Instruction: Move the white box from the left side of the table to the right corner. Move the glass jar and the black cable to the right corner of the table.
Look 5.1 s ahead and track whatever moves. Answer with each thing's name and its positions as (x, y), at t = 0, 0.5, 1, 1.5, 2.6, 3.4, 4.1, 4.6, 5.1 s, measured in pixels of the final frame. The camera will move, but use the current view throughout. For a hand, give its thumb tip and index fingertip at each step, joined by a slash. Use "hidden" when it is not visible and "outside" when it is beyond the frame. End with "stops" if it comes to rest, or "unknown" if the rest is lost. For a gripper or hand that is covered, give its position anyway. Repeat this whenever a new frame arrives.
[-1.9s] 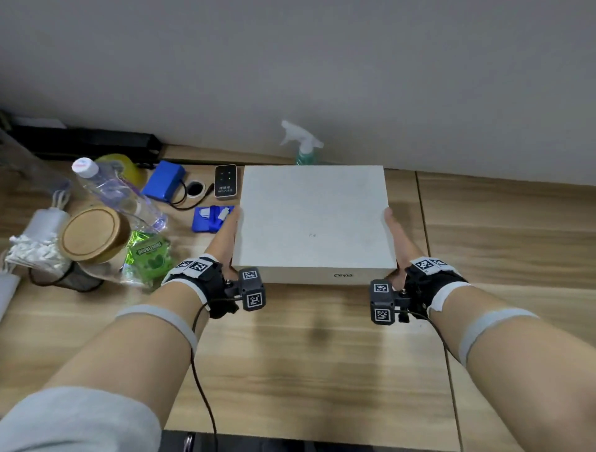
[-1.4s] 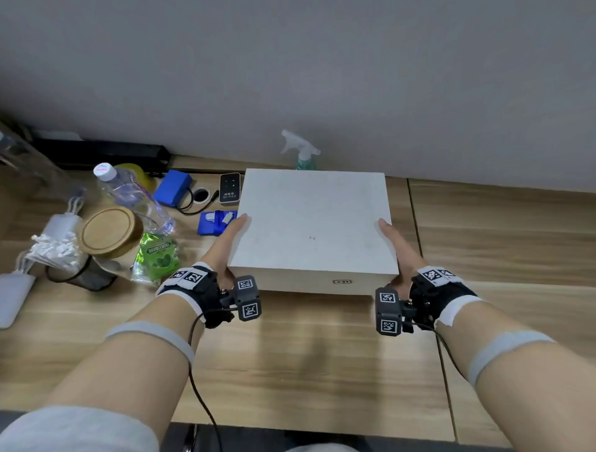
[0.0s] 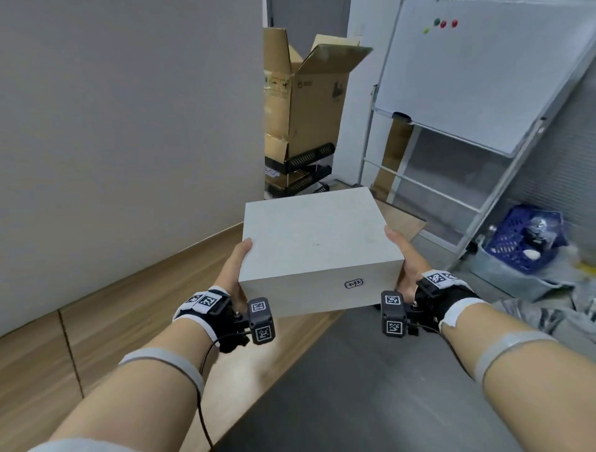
large white box: (319, 252) (351, 201) (361, 185) (358, 179) (329, 197) stops
left hand: (253, 242)/(271, 259) (303, 205)/(314, 217) (322, 195)/(332, 205) (330, 188)/(330, 205) (146, 327)/(150, 325) outside outside outside outside
right hand: (383, 227)/(366, 247) (389, 185)/(382, 208) (384, 176)/(381, 199) (371, 174)/(368, 188) (220, 271)/(221, 276) outside outside outside outside

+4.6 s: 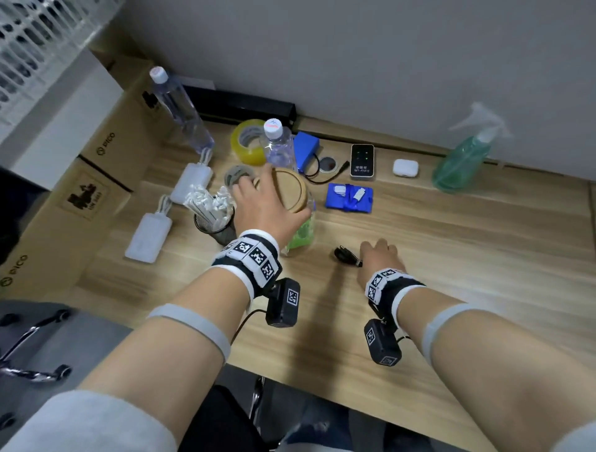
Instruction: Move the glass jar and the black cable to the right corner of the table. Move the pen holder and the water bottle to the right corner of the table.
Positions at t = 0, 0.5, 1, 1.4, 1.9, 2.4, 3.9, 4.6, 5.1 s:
glass jar with wooden lid: (292, 211) (481, 235) outside outside outside outside outside stops
coiled black cable: (347, 256) (535, 280) outside outside outside outside outside stops
left hand: (311, 206)/(270, 168) (532, 251)/(499, 173) outside outside outside outside outside outside (442, 341)/(452, 329)
right hand: (371, 272)/(365, 257) (535, 302)/(531, 302) outside outside outside outside outside outside (523, 301)/(528, 316)

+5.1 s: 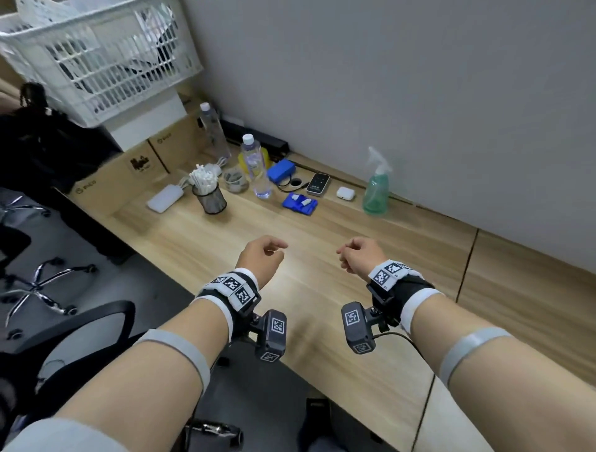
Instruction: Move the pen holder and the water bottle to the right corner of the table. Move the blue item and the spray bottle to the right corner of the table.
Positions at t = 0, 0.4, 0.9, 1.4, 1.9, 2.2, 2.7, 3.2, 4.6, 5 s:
mesh pen holder with white straws: (208, 190) (208, 190) (207, 188) (222, 184) (335, 215) (488, 318) outside outside outside outside
clear water bottle: (255, 167) (255, 167) (255, 167) (265, 170) (390, 226) outside outside outside outside outside
left hand: (280, 253)/(288, 248) (235, 215)/(223, 203) (215, 195)/(192, 182) (227, 192)/(217, 177) (337, 234)/(337, 202) (500, 358)/(492, 297) outside outside outside (547, 402)/(540, 389)
right hand: (346, 253)/(340, 255) (282, 222)/(281, 219) (240, 178)/(265, 166) (254, 173)/(269, 167) (369, 224)/(393, 229) (587, 389)/outside outside outside outside outside

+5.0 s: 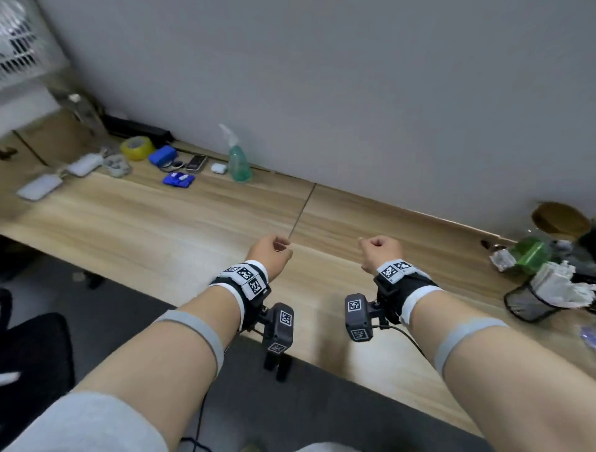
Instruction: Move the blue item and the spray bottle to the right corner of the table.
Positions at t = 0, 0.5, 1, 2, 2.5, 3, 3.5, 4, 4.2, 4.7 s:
flat blue item with white pieces: (179, 179) (179, 179) (179, 179) (181, 175) (184, 178) (259, 228) (412, 312) (569, 364) (591, 368) outside
green spray bottle: (237, 158) (237, 158) (237, 158) (233, 153) (220, 162) (303, 232) (516, 394) outside outside outside
left hand: (290, 252)/(289, 247) (176, 228)/(177, 225) (138, 188)/(140, 186) (179, 187)/(182, 173) (188, 186)/(186, 183) (268, 236)/(267, 231) (415, 316)/(422, 311) (557, 367)/(561, 360) (576, 371)/(575, 361) outside
right hand: (358, 240)/(363, 251) (238, 219)/(243, 227) (191, 183)/(198, 193) (226, 154)/(244, 154) (217, 162)/(234, 162) (301, 229)/(326, 233) (500, 375)/(549, 394) outside outside outside

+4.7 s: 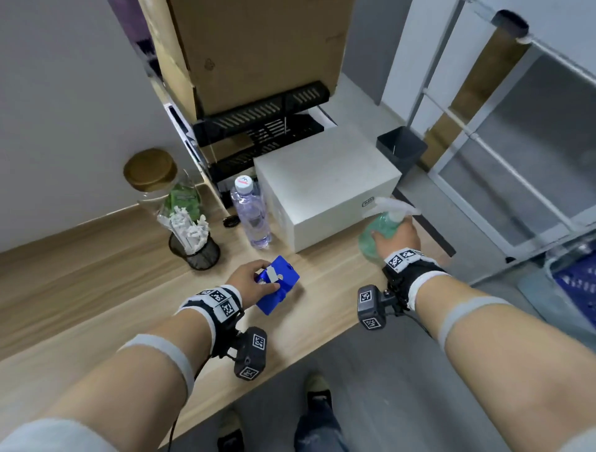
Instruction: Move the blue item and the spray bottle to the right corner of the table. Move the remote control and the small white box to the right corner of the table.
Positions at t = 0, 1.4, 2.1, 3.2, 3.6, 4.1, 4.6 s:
flat blue item with white pieces: (277, 283) (331, 258) stops
left hand: (277, 287)/(276, 273) (204, 291)/(203, 287) outside outside outside outside outside
right hand: (372, 232)/(395, 223) (269, 280)/(264, 285) outside outside outside outside outside

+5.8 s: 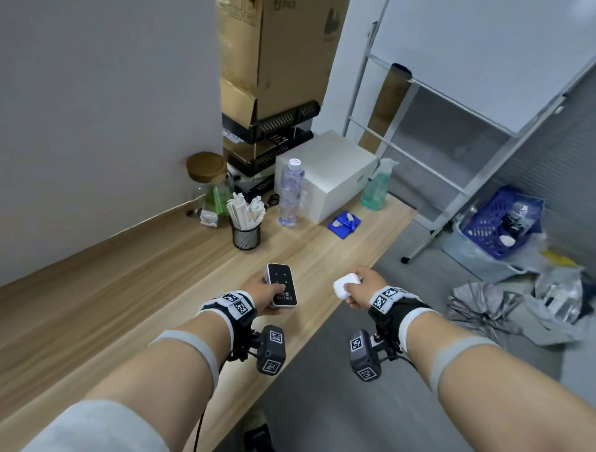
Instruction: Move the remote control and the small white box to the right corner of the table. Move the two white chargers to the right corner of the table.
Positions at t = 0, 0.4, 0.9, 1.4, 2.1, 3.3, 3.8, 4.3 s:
black remote control: (281, 284) (280, 263) (268, 257) (265, 255) (265, 255) hidden hidden hidden
small white earbud case: (346, 285) (333, 251) (304, 229) (302, 223) hidden hidden hidden hidden
left hand: (283, 289)/(280, 281) (281, 264)/(277, 271) (269, 259)/(263, 273) (250, 291)/(248, 292) outside unknown
right hand: (348, 287)/(345, 279) (334, 254)/(333, 250) (308, 234)/(302, 232) (305, 238)/(300, 238) outside unknown

